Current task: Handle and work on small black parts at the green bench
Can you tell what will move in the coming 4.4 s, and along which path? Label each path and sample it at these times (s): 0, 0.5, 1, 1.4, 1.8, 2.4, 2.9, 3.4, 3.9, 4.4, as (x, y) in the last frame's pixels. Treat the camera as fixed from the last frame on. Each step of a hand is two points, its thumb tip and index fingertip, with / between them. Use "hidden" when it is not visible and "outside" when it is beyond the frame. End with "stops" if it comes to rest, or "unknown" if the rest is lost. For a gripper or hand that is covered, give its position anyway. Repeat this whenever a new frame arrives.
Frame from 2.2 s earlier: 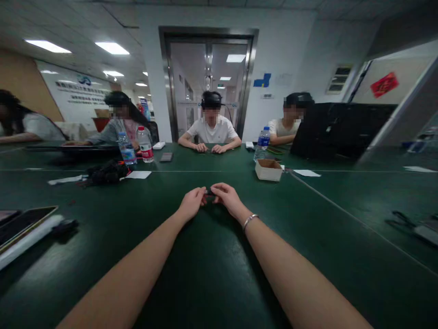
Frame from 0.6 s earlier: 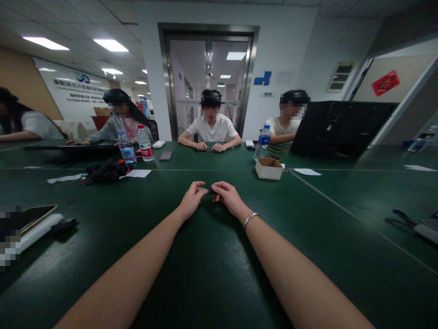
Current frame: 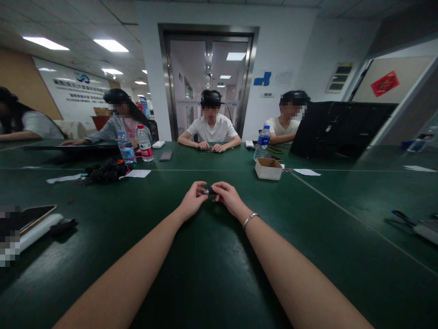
left hand: (207, 193)/(206, 185) (207, 188)/(207, 197) (206, 187)/(204, 201) (208, 189)/(207, 197) (206, 187)/(207, 199) (206, 187)/(206, 200) (209, 190)/(207, 196) (206, 187)/(207, 200) (205, 186)/(205, 201) (207, 191)/(205, 205)
right hand: (211, 188)/(213, 187) (211, 187)/(212, 188) (210, 188)/(211, 189) (211, 188)/(211, 188) (211, 188)/(212, 188) (212, 187)/(212, 187) (212, 187)/(213, 187) (212, 187)/(213, 187) (204, 198)/(206, 195) (211, 194)/(210, 198)

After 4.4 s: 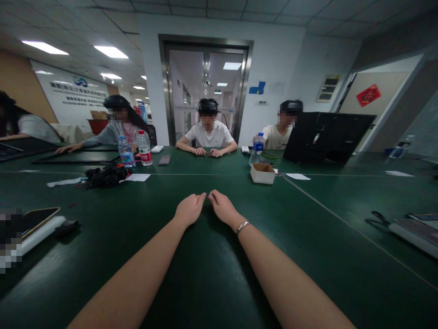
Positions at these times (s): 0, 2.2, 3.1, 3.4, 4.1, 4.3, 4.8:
black plastic adapter: (211, 198) hidden hidden hidden (314, 215) stops
black plastic adapter: (66, 228) hidden hidden hidden (203, 197) (207, 196) (213, 193)
left hand: (205, 194)/(203, 207) (96, 214)/(101, 213) (97, 214)/(103, 214) (103, 212)/(108, 211) (202, 186)/(203, 183) (206, 185)/(204, 184) (213, 182)/(209, 185)
right hand: (209, 197)/(208, 201) (309, 195)/(306, 203) (300, 208)/(303, 213) (297, 205)/(302, 208) (200, 198)/(203, 195) (203, 198)/(208, 194) (207, 196)/(210, 189)

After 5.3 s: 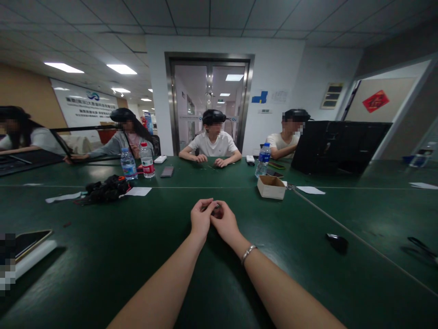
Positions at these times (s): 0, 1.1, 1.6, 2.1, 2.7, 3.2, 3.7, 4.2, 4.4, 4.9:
right hand: (209, 215)/(212, 204) (219, 213)/(218, 207) (220, 212)/(217, 205) (223, 203)/(222, 205) (220, 208)/(221, 203) (223, 202)/(223, 212) (223, 201)/(223, 213) (220, 211)/(222, 206) (220, 213)/(222, 206) (219, 209)/(221, 210)

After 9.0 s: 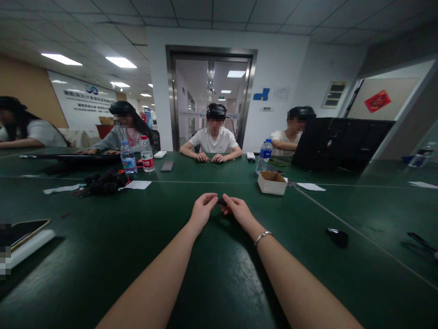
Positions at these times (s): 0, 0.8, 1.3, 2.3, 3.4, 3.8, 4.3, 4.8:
left hand: (218, 198)/(217, 194) (217, 197)/(215, 194) (219, 199)/(217, 194) (219, 199)/(217, 193) (217, 198)/(216, 207) stops

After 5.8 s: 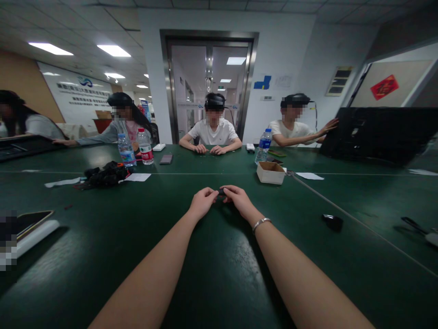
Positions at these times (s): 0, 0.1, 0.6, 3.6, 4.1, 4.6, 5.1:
black plastic adapter: (334, 223) (334, 223) (334, 223) hidden hidden (233, 202) (238, 200)
black plastic adapter: (222, 195) (222, 194) (221, 194) hidden hidden (65, 226) (65, 226)
small metal USB plug: (326, 217) (326, 217) (326, 217) (326, 217) (326, 217) (326, 217) (221, 199)
small metal USB plug: (216, 193) (216, 193) (215, 193) hidden hidden (80, 215) (80, 215)
right hand: (222, 190)/(220, 188) (222, 190)/(220, 189) (222, 191)/(219, 189) (228, 204)/(224, 202) (227, 204)/(223, 203) (227, 190)/(224, 189) (229, 205)/(230, 201)

